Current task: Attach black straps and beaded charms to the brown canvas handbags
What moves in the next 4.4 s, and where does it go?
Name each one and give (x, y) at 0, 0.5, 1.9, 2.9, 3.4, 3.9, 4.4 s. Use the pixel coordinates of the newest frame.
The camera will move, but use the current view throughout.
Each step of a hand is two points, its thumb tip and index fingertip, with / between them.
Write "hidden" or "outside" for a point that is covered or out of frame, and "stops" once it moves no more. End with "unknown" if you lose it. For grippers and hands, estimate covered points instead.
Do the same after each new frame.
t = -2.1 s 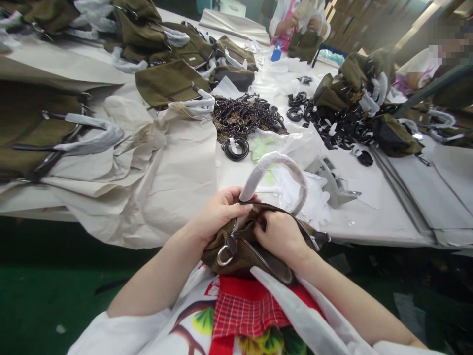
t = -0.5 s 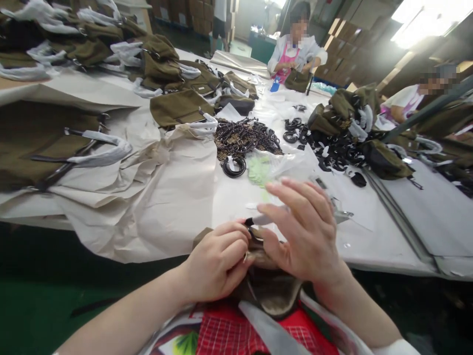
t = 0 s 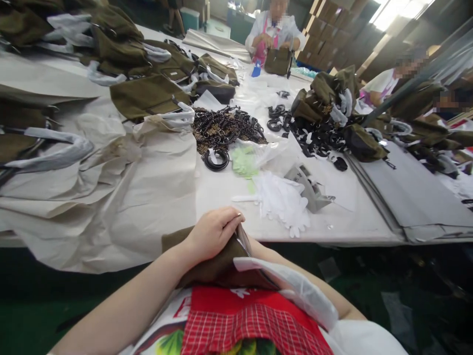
brown canvas handbag: (218, 264) (221, 266) (228, 269) stops
white paper strip: hidden hidden (288, 183) (256, 202) (249, 218) (243, 233) hidden

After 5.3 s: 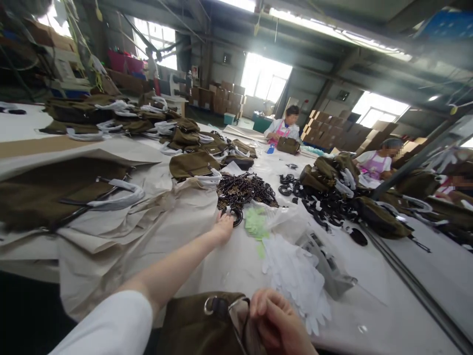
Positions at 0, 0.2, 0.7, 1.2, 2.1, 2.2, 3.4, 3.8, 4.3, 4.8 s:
brown canvas handbag: (214, 327) (217, 333) (223, 338) (224, 336) (226, 328) (225, 329) (225, 339) (222, 342) (226, 336) (226, 337)
coiled black strap: (234, 216) (233, 226) (238, 240) (238, 240) (252, 253) (249, 247) (253, 280) (253, 281) (253, 282) (243, 266)
white paper strip: hidden hidden hidden hidden hidden hidden (265, 291) (260, 295) (274, 286) (261, 263)
left hand: (237, 230)/(237, 221) (246, 239)/(242, 233) (228, 249)/(224, 244) (230, 245)/(229, 244) (243, 256)/(247, 255) (243, 256)/(248, 255) (253, 288)/(268, 288) (257, 282)/(262, 291) (245, 288)/(247, 283) (241, 266)/(238, 267)
right hand: (267, 304)/(260, 319) (266, 302)/(262, 317) (264, 291)/(258, 302) (263, 285)/(257, 294) (263, 274)/(259, 279) (262, 274)/(258, 279) (265, 281)/(264, 298) (263, 290)/(261, 311) (277, 276)/(273, 292) (273, 285)/(264, 280)

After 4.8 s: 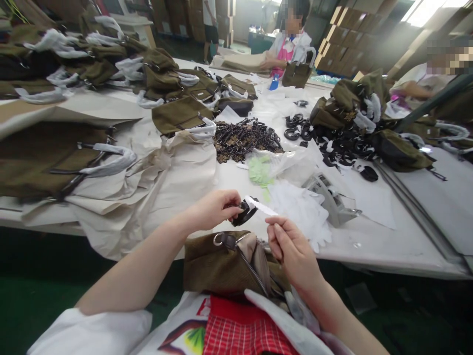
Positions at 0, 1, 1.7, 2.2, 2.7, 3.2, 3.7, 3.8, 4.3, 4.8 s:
brown canvas handbag: (232, 266) (238, 277) (233, 275) (232, 281) (233, 282) (237, 284) (229, 250) (225, 247) (219, 239) (219, 238)
coiled black strap: (244, 211) (252, 212) hidden hidden hidden hidden (205, 211) (200, 207) (178, 201) (178, 201)
white paper strip: (263, 207) (265, 225) (258, 248) (256, 247) (241, 225) (229, 209) (220, 197) (214, 191) (175, 187) (175, 187)
left hand: (243, 211)/(241, 212) (250, 228)/(248, 227) (256, 226)/(251, 224) (257, 235)/(260, 246) (262, 239)/(254, 249) (260, 239)/(255, 248) (209, 194)/(208, 202) (204, 191)/(203, 197) (223, 214)/(223, 195) (225, 226)/(226, 207)
right hand: (276, 225)/(266, 221) (258, 229)/(258, 208) (270, 231)/(266, 230) (268, 242)/(267, 210) (264, 247)/(256, 213) (261, 243)/(250, 212) (292, 277)/(280, 240) (277, 254)/(271, 238) (239, 198)/(244, 200) (222, 156)/(224, 156)

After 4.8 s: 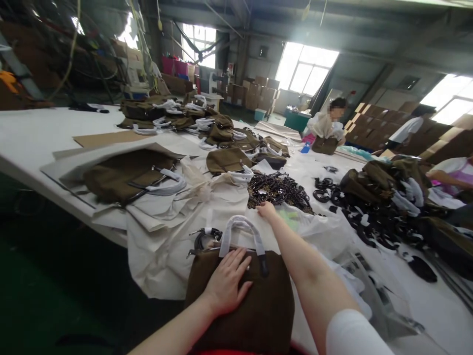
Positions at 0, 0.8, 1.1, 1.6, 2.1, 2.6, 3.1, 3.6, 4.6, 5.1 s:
beaded charm with leopard-print tag: (259, 205) (295, 287) (300, 292) (288, 298) (293, 320) (289, 309) (291, 331) (303, 330) (296, 304) (289, 293)
left hand: (248, 282)/(253, 259) (279, 302)/(281, 289) (284, 303)/(283, 281) (290, 299)/(283, 278) (294, 298)/(284, 277) (295, 298)/(286, 276) (297, 292)/(295, 300) (298, 291)/(299, 296) (287, 260)/(284, 271) (281, 254)/(282, 261)
right hand: (255, 203)/(257, 203) (320, 287)/(312, 289) (323, 298)/(319, 303) (296, 311)/(292, 311) (296, 312)/(288, 297) (296, 301)/(291, 299) (305, 300)/(303, 310) (304, 298)/(301, 306) (295, 276)/(293, 290) (291, 269)/(284, 279)

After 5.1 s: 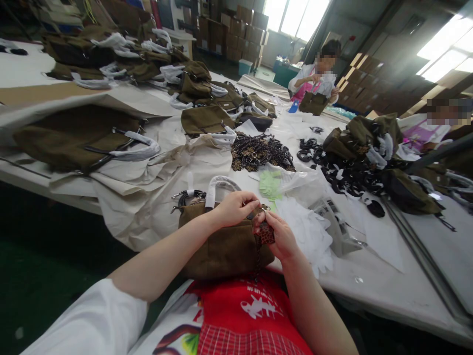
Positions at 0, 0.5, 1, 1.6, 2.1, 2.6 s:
beaded charm with leopard-print tag: (265, 233) (264, 233) (255, 238) (251, 224) (251, 222) (248, 221)
left hand: (258, 204)/(260, 210) (246, 196)/(247, 197) (240, 206)/(249, 203) (247, 204)/(242, 208) (249, 201)/(243, 207) (251, 199)/(241, 206)
right hand: (267, 214)/(261, 223) (266, 211)/(266, 224) (256, 208)/(255, 218) (248, 210)/(246, 213) (247, 212)/(247, 220) (242, 215)/(241, 217)

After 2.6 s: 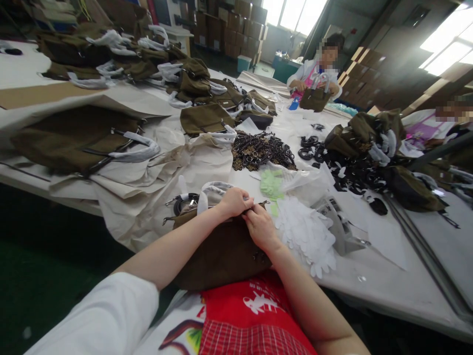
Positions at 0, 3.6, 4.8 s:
brown canvas handbag: (75, 141) hidden (228, 227)
left hand: (253, 199)/(243, 207) (254, 185)/(242, 185) (211, 198)/(209, 205)
right hand: (244, 215)/(243, 218) (292, 224)/(309, 195) unknown

